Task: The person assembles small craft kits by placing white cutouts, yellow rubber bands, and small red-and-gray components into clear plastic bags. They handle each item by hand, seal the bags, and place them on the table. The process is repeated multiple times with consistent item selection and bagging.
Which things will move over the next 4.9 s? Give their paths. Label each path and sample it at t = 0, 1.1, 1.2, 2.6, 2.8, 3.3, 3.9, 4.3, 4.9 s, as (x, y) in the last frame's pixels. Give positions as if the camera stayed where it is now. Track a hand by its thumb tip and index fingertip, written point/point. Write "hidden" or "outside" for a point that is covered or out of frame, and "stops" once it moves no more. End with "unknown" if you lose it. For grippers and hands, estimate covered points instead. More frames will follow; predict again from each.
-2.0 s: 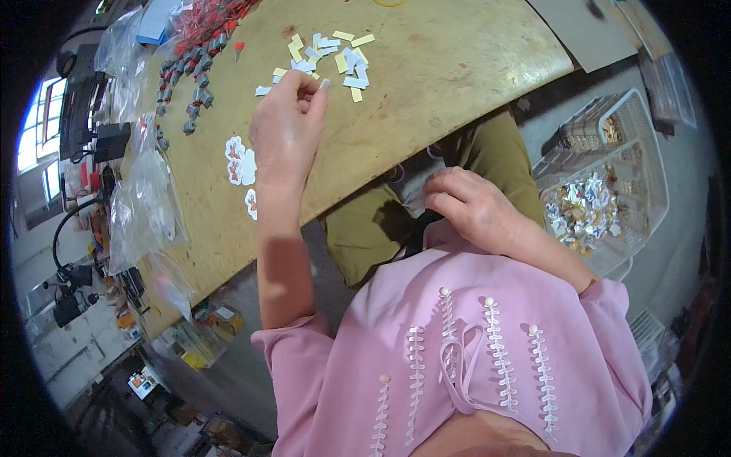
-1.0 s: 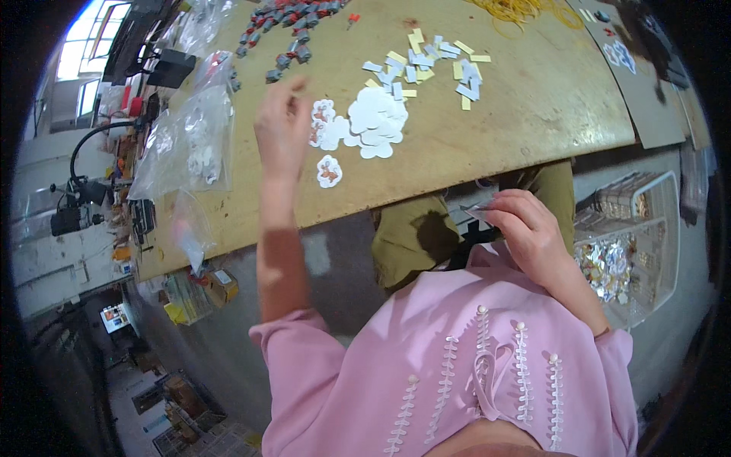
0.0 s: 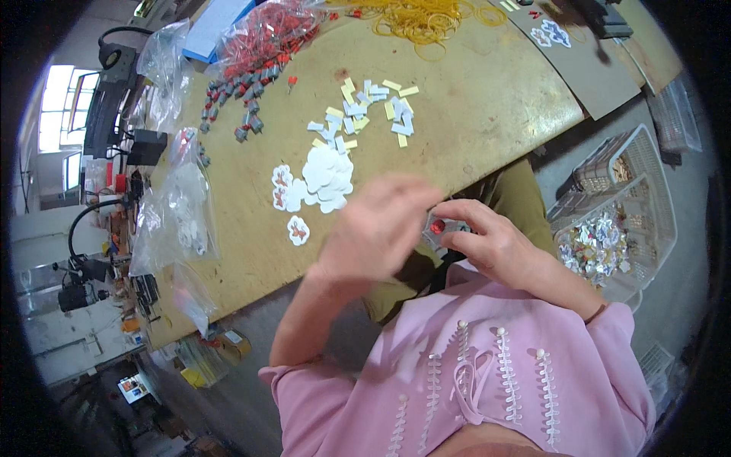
small clear zip bag: (441, 230) (447, 219) (447, 220) (462, 224) (460, 222) (472, 210) (464, 219) stops
small red-handled pin: hidden (284, 105) (286, 105) (457, 223) hidden hidden hidden hidden hidden
bunch of yellow rubber bands: hidden hidden hidden hidden hidden (420, 75) (437, 89) (413, 85) (414, 86)
left hand: (409, 208)/(428, 185) (283, 96)/(283, 85) (283, 98)/(282, 90) (394, 134)/(399, 124) (399, 75)/(402, 64) (418, 91)/(409, 90) (430, 103)/(433, 80) (403, 76)/(399, 65) (401, 73)/(398, 64)
right hand: (454, 255)/(448, 238) (472, 242)/(464, 231) (471, 243)/(464, 232) (481, 248)/(477, 232) (478, 254)/(475, 231) (488, 243)/(489, 218) (479, 259)/(482, 228) (478, 260)/(480, 225) (481, 247)/(480, 230)

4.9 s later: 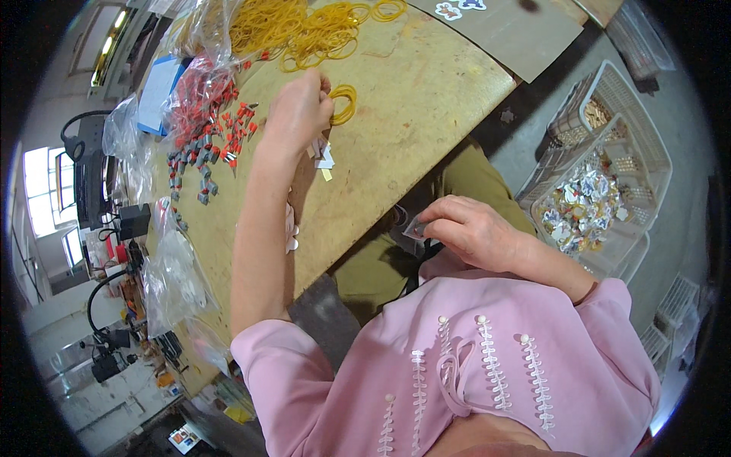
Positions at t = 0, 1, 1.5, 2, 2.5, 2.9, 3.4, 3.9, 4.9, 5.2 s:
small clear zip bag: (416, 228) (419, 228) (416, 233) (416, 232) (415, 233) (408, 242) (399, 264) (400, 272) (388, 270) (390, 269)
bunch of yellow rubber bands: (340, 105) (329, 119) (351, 159) (319, 136) (331, 151) (347, 227) (410, 260) (398, 268) (389, 270) (383, 255)
left hand: (324, 97)/(319, 89) (318, 112)/(317, 113) (335, 152)/(344, 148) (315, 135)/(312, 129) (320, 157)/(319, 145) (340, 219)/(333, 208) (382, 257)/(383, 248) (397, 293)/(390, 289) (387, 282)/(380, 264) (387, 278)/(386, 264)
right hand: (439, 250)/(432, 234) (441, 244)/(435, 234) (435, 260)/(432, 239) (435, 260)/(432, 237) (436, 258)/(430, 238) (432, 255)/(424, 246) (411, 266)/(403, 256) (414, 281)/(401, 275) (409, 281)/(398, 272) (404, 279)/(394, 272)

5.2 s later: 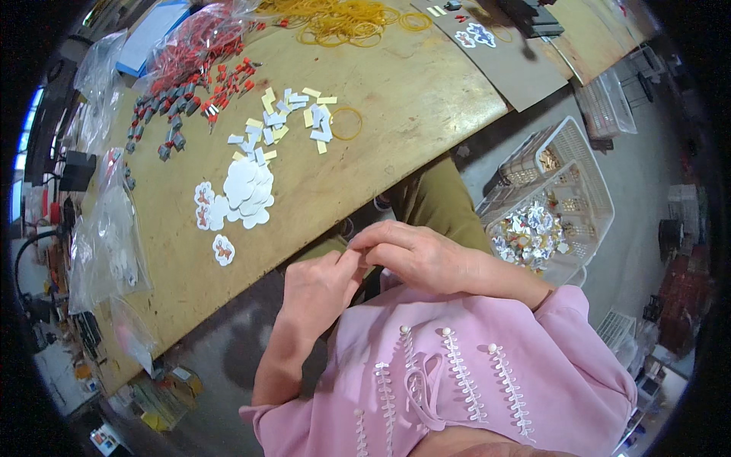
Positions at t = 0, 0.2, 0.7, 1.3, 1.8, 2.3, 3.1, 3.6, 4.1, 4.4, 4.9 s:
small clear zip bag: (363, 259) (365, 228) (363, 233) (364, 223) (362, 238) (378, 226) (381, 243) (382, 249) (369, 240) (368, 239) (368, 233)
bunch of yellow rubber bands: (364, 240) (364, 226) (364, 237) (367, 222) (373, 224) (378, 226) hidden hidden (361, 239) (357, 238) (358, 227)
left hand: (354, 271)/(357, 255) (328, 249)/(324, 220) (347, 222)/(350, 216) (348, 225)/(343, 219) (361, 223)/(356, 223) (361, 242)/(345, 211) (343, 244)/(353, 227) (371, 241)/(371, 234) (347, 233)/(357, 226) (373, 249)/(364, 226) (363, 241)/(359, 222)
right hand: (382, 269)/(372, 260) (386, 235)/(379, 227) (371, 224)/(362, 212) (387, 203)/(378, 188) (370, 221)/(368, 214) (393, 188)/(385, 189) (380, 278)/(377, 283) (400, 254)/(396, 244) (393, 237)/(375, 234) (390, 237)/(374, 237) (387, 245)/(370, 247)

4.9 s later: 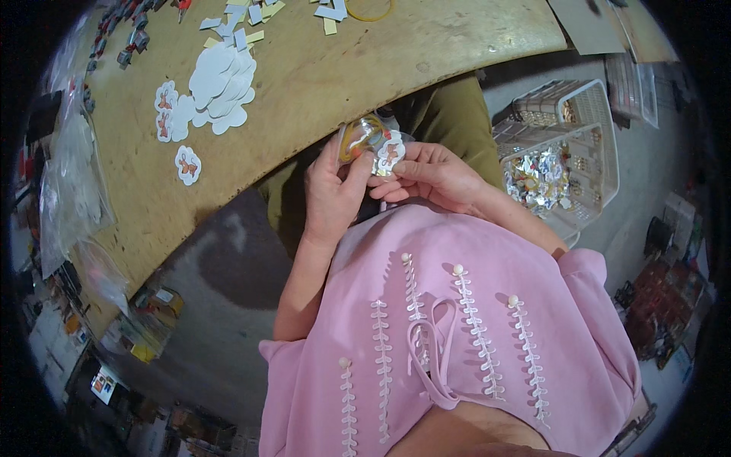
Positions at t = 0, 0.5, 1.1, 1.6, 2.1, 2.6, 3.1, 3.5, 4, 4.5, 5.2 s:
small clear zip bag: (372, 145) (380, 148) (385, 142) (458, 153) hidden hidden hidden hidden hidden hidden hidden
bunch of yellow rubber bands: (361, 137) (373, 140) (379, 130) hidden hidden hidden hidden hidden hidden hidden hidden
left hand: (366, 154)/(363, 130) (383, 166)/(376, 148) (375, 160)/(378, 132) (414, 179)/(405, 139) (318, 195)/(315, 179) (283, 175)/(282, 162) (136, 127)/(111, 127) (124, 140)/(112, 132) (93, 171)/(94, 176) (110, 172)/(107, 176) (101, 162)/(114, 171)
right hand: (395, 163)/(373, 163) (410, 147)/(397, 144) (411, 146)/(400, 144) (458, 134)/(444, 115) (551, 175)/(551, 179) (530, 185)/(531, 188) (513, 168)/(516, 168) (509, 173)/(511, 177) (496, 165)/(498, 160) (496, 165)/(497, 163) (512, 136)/(503, 133)

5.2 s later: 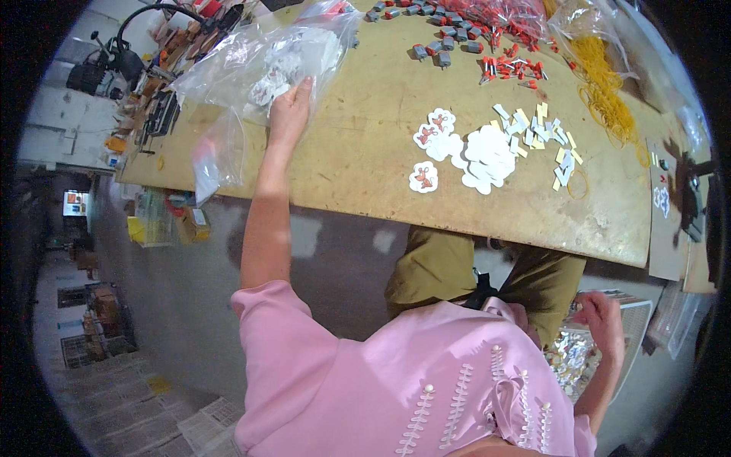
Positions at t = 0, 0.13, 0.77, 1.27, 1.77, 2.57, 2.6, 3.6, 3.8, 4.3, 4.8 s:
handful of white printed cutouts: hidden hidden hidden hidden hidden hidden hidden (298, 106) (302, 90) (354, 135) (361, 140)
left hand: (309, 85)/(306, 103) (307, 83)/(309, 103) (319, 96)/(316, 101) (292, 84)/(286, 86) (287, 85)/(283, 84) (246, 92)/(272, 83) (245, 93)/(272, 82) (256, 95)/(254, 100) (252, 94)/(252, 102) (256, 92)/(244, 97) (259, 104)/(235, 100)
right hand: (580, 309)/(575, 304) (549, 272)/(534, 261) (348, 100)/(332, 91) (307, 94)/(299, 85) (289, 99)/(279, 85) (273, 83)/(272, 80) (274, 84)/(273, 81) (289, 82)/(287, 77) (300, 91)/(297, 88) (359, 117)/(366, 117) (515, 196)/(508, 172)

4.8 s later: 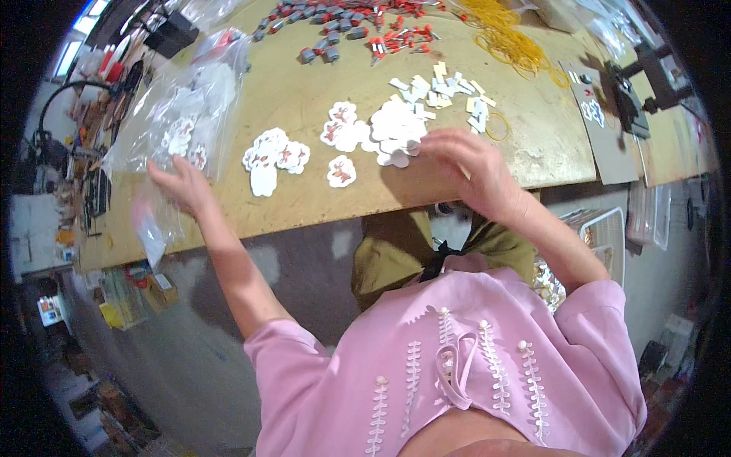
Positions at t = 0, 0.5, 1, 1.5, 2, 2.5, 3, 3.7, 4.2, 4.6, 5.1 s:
handful of white printed cutouts: (273, 158) (295, 144) (302, 155) stops
clear pack of red-striped zip bags: (153, 226) (153, 226) (153, 226) (153, 226) (153, 226) (153, 226) (153, 226) (152, 220) (204, 216) (239, 220) (248, 230)
left hand: (176, 153)/(155, 156) (303, 153)/(285, 129) (255, 102)/(244, 85) (236, 100)/(213, 92) (207, 94)/(208, 88) (211, 95)/(202, 104) (346, 150)/(338, 118) (169, 211)/(158, 211) (202, 248)/(186, 225) (214, 248)/(193, 235) (212, 244)/(207, 229)
right hand: (438, 159)/(422, 139) (407, 199)/(394, 168) (426, 197)/(417, 172) (428, 200)/(417, 173) (425, 200)/(416, 176) (421, 200)/(415, 176) (423, 200)/(414, 173) (437, 183)/(423, 166) (355, 233)/(319, 225) (249, 214)/(239, 205) (246, 227)/(243, 200)

